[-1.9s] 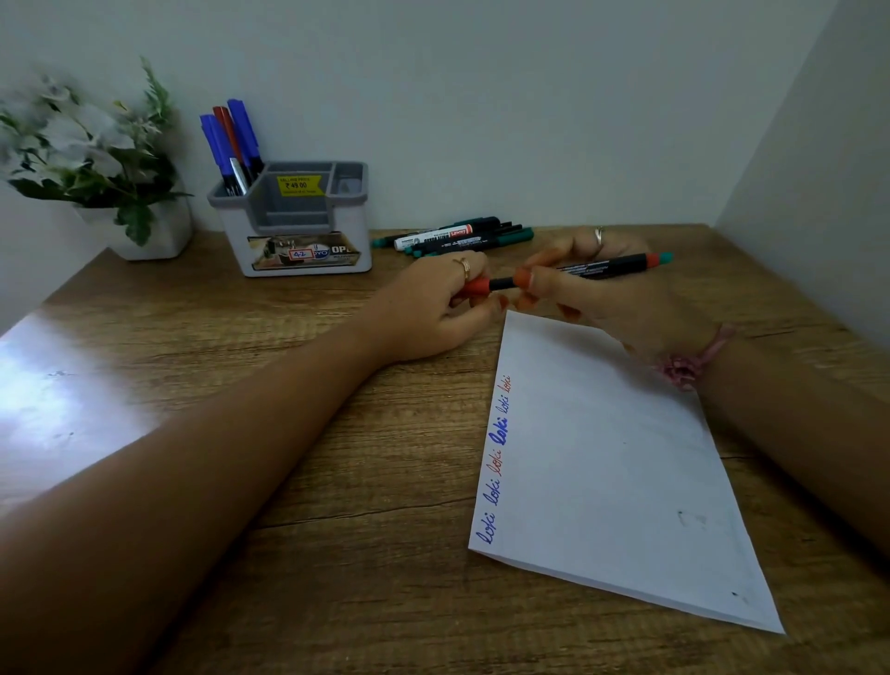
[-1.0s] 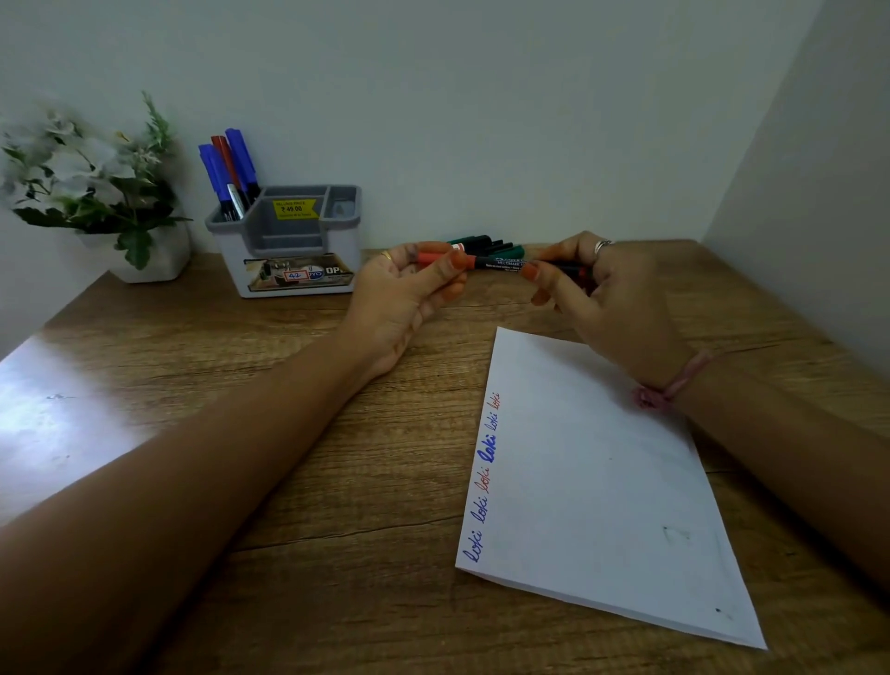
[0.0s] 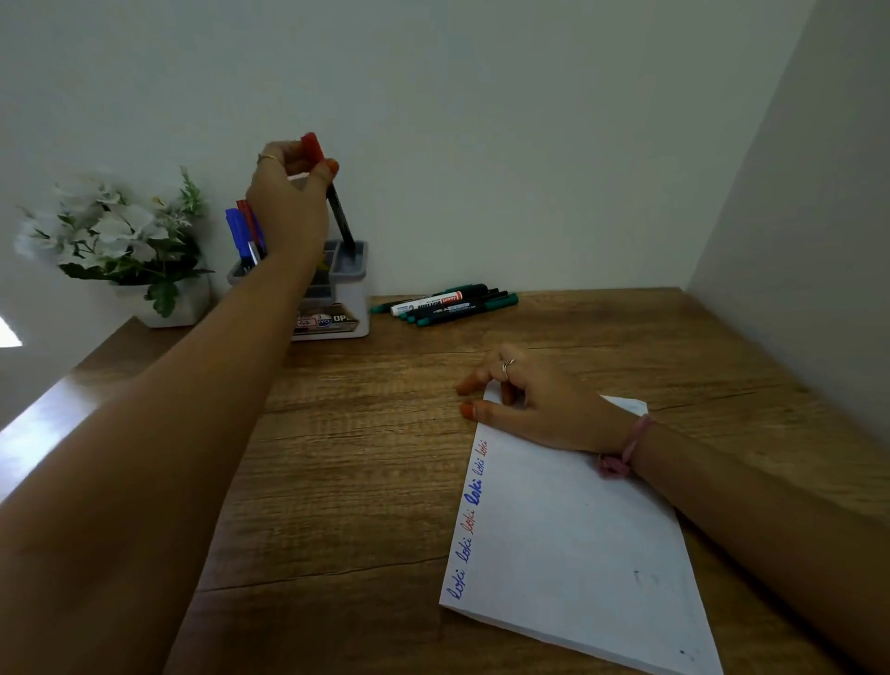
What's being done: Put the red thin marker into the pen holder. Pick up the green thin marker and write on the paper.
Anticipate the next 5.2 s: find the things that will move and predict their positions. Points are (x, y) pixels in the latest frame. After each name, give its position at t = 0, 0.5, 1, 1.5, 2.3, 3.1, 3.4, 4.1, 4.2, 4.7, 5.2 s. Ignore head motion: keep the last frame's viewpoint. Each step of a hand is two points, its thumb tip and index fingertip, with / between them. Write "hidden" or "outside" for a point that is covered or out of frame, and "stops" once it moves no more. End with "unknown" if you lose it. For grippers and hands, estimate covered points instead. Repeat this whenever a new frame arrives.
red thin marker: (334, 203) (344, 233) stops
green thin marker: (467, 310) (467, 310) (467, 310) (467, 310) (543, 300) (553, 320) (571, 339) (528, 354) stops
left hand: (329, 155)/(305, 148) (349, 219)/(334, 183) (406, 213)/(389, 178) (457, 312)/(446, 302) (553, 275)/(562, 246) (509, 313)/(472, 339) (494, 367)/(488, 337) (495, 399)/(483, 359) (496, 404)/(482, 362) (492, 396)/(479, 351) (495, 397)/(480, 353)
right hand: (465, 405)/(456, 387) (464, 405)/(456, 385) (464, 404)/(455, 386) (464, 404)/(455, 386) (515, 313)/(512, 322) (531, 310)/(489, 308) (516, 367)/(505, 369) (489, 395)/(488, 399) stops

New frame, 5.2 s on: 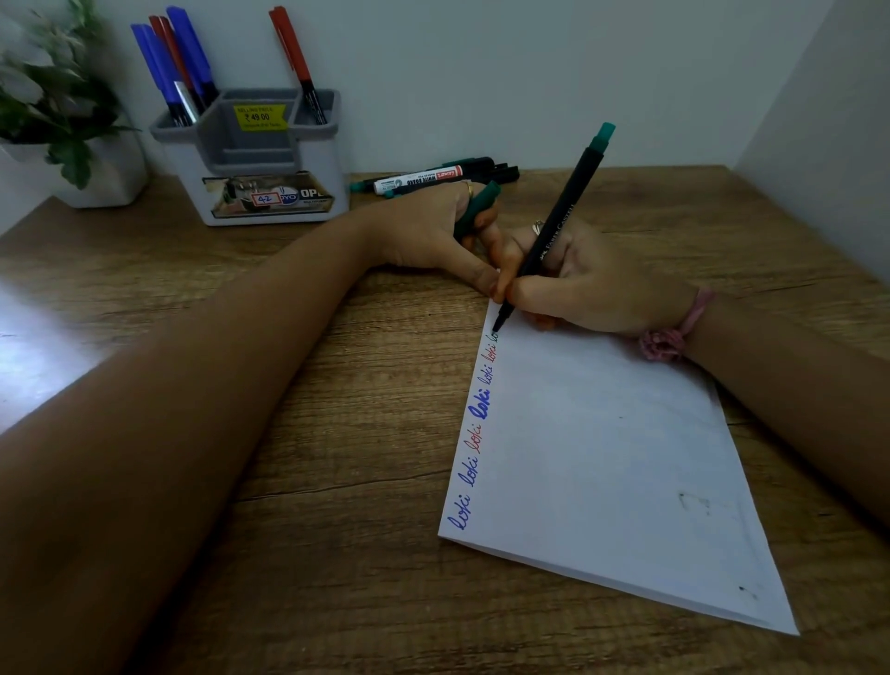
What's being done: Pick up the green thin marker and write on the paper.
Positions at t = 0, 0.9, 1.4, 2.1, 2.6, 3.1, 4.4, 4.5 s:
green thin marker: (556, 223) (559, 214) (556, 213) (634, 174) (587, 192) (584, 197) outside outside
left hand: (504, 289)/(485, 236) (505, 292)/(484, 237) (497, 289)/(483, 234) (519, 212)/(489, 225) (530, 222)/(511, 224) (539, 208)/(506, 223) outside outside
right hand: (496, 287)/(497, 293) (499, 278)/(501, 288) (493, 277)/(500, 286) (577, 170)/(572, 171) (534, 187)/(532, 189) (566, 187)/(542, 171) (494, 279)/(483, 262) (495, 280)/(481, 265)

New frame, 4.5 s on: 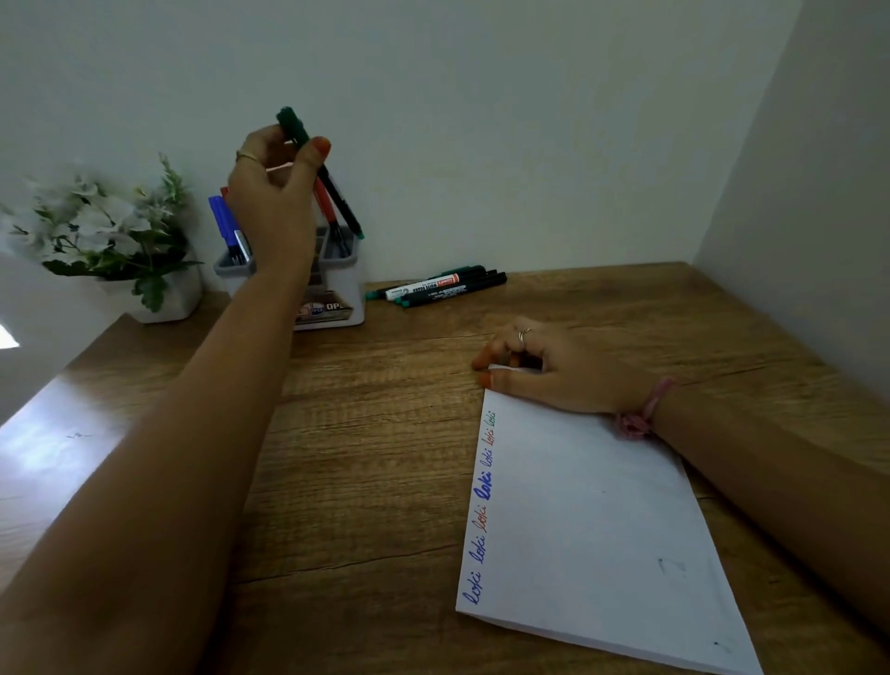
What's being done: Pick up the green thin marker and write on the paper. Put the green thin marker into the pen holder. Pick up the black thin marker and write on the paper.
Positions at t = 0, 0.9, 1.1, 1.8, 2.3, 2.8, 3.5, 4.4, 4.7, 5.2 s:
green thin marker: (324, 174) (340, 217) stops
black thin marker: (453, 291) (453, 291) (453, 291) (472, 274) (600, 282) (579, 300) (584, 325) (528, 325) (522, 327) (528, 322)
left hand: (321, 134)/(300, 130) (347, 197)/(339, 161) (446, 254)/(450, 239) (469, 270)/(473, 256) (530, 271)/(536, 231) (536, 300)/(528, 325) (494, 359)/(486, 328) (498, 379)/(475, 334) stops
right hand: (486, 374)/(474, 362) (485, 376)/(473, 364) (483, 375)/(473, 363) (521, 312)/(512, 283) (537, 279)/(527, 288) (541, 285)/(504, 295) (522, 361)/(510, 347) (490, 380)/(491, 382) (489, 375)/(485, 379) (492, 372)/(493, 379)

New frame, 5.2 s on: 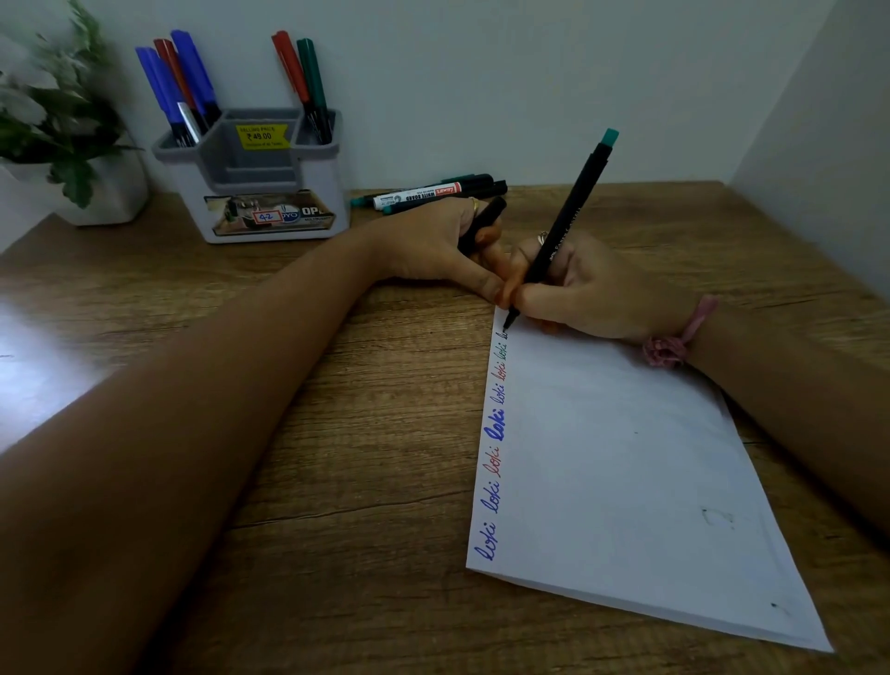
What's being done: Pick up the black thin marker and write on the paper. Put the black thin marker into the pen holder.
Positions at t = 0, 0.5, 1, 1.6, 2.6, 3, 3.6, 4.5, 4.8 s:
black thin marker: (563, 225) (563, 223) (564, 220) (633, 161) (588, 196) (547, 216) (545, 212) outside (272, 21)
left hand: (509, 298)/(481, 248) (510, 300)/(481, 248) (510, 292)/(481, 247) (503, 298)/(480, 248) (509, 225)/(513, 228) (497, 213)/(485, 232) (495, 201)/(481, 214) outside outside
right hand: (505, 294)/(504, 303) (500, 289)/(508, 301) (499, 284)/(509, 295) (548, 207)/(545, 205) (553, 192)/(558, 193) (541, 205)/(507, 195) (541, 204)/(532, 216) (488, 300)/(496, 274) (488, 300)/(493, 276)

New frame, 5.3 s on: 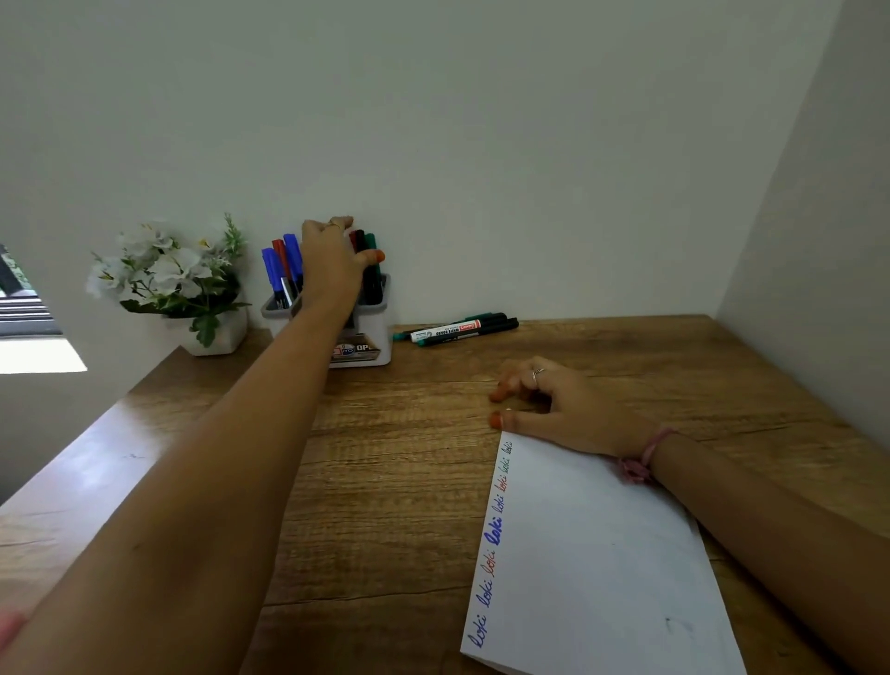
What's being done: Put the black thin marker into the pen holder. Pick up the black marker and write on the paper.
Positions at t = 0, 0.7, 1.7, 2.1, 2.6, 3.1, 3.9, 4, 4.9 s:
black thin marker: (469, 334) (469, 334) (583, 357) (571, 359) (550, 349) (547, 362) stops
left hand: (379, 247)/(345, 215) (460, 339)/(452, 329) (543, 366)/(520, 387) (527, 364)/(488, 393) (507, 439)/(491, 402) (505, 438)/(487, 405) (507, 441)/(497, 403) (507, 443)/(499, 402) (508, 445)/(505, 405)
right hand: (493, 418)/(489, 398) (492, 416)/(491, 399) (535, 347)/(518, 367) (537, 348)/(506, 355) (514, 396)/(512, 393) (510, 402)/(512, 402) (503, 401)/(506, 404) (501, 403)/(506, 404) (506, 398)/(513, 399)

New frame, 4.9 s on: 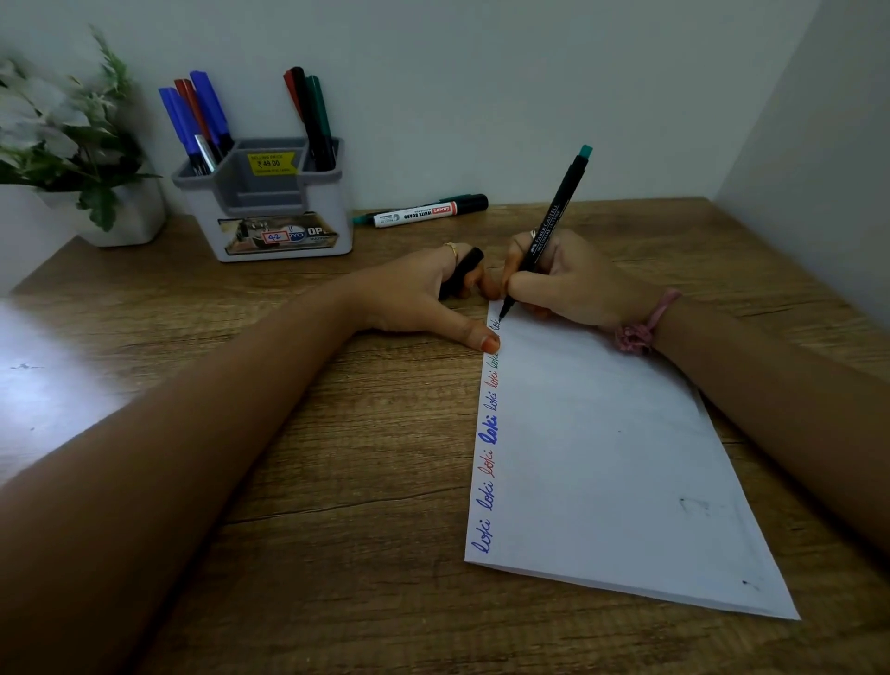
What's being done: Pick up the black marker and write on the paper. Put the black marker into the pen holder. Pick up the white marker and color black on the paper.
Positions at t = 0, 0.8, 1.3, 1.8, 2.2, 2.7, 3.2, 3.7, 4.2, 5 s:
black thin marker: (548, 230) (594, 187) (561, 204) (551, 191) (506, 220) (487, 220) (252, 11) (294, 104) (335, 132) (335, 132)
white marker with black cap: (431, 212) (431, 212) (431, 212) (431, 212) (431, 212) (431, 212) (431, 212) (431, 212) (431, 212) (455, 185)
left hand: (499, 336)/(494, 291) (501, 338)/(500, 295) (506, 298)/(471, 286) (473, 218)/(490, 235) (464, 214)/(465, 220) (462, 197)/(462, 198) outside (299, 71)/(259, 35) (404, 155)/(418, 121) (461, 174)/(459, 125)
right hand: (497, 280)/(503, 284) (531, 210)/(529, 228) (521, 210)/(529, 211) (517, 193)/(503, 190) (511, 223)/(522, 217) (496, 215)/(507, 231) (487, 273)/(479, 258) (487, 282)/(488, 278) (487, 283)/(495, 279) (487, 271)/(484, 244)

